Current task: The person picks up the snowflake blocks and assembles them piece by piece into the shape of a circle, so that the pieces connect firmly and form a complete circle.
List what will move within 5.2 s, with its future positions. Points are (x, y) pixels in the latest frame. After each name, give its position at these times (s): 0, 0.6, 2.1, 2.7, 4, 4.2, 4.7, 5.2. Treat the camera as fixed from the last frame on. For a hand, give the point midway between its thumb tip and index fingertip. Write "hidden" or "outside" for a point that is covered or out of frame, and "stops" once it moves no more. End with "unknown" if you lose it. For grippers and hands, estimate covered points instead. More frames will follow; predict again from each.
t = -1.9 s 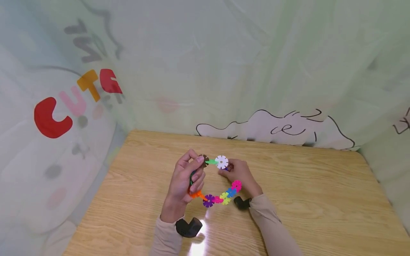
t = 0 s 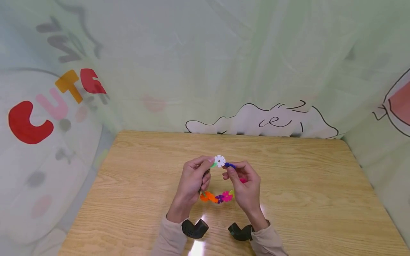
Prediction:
dark blue snowflake block: (229, 166) (229, 168) (229, 170) (221, 162) (225, 166) stops
left hand: (224, 161) (227, 162) (229, 164) (218, 160) (220, 165) (219, 165) (220, 164) (214, 160)
right hand: (238, 167) (236, 170) (235, 170) (248, 160) (247, 171) (248, 172) (246, 171) (243, 169)

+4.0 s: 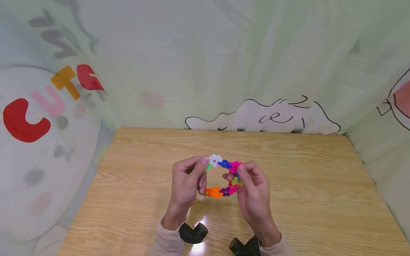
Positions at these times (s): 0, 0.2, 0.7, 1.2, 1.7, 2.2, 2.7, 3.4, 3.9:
multicolored snowflake block ring: (220, 178) (220, 177) (219, 177) (218, 175) (225, 185) (227, 188) (226, 173) (216, 170) (217, 170)
dark blue snowflake block: (225, 164) (224, 164) (224, 164) (226, 161) (234, 172) (240, 181) (241, 174) (227, 178) (228, 177)
left hand: (219, 163) (219, 163) (220, 162) (214, 157) (222, 165) (220, 182) (218, 173) (215, 171) (217, 174)
right hand: (247, 169) (248, 170) (246, 169) (244, 167) (251, 179) (257, 191) (246, 182) (244, 174) (243, 175)

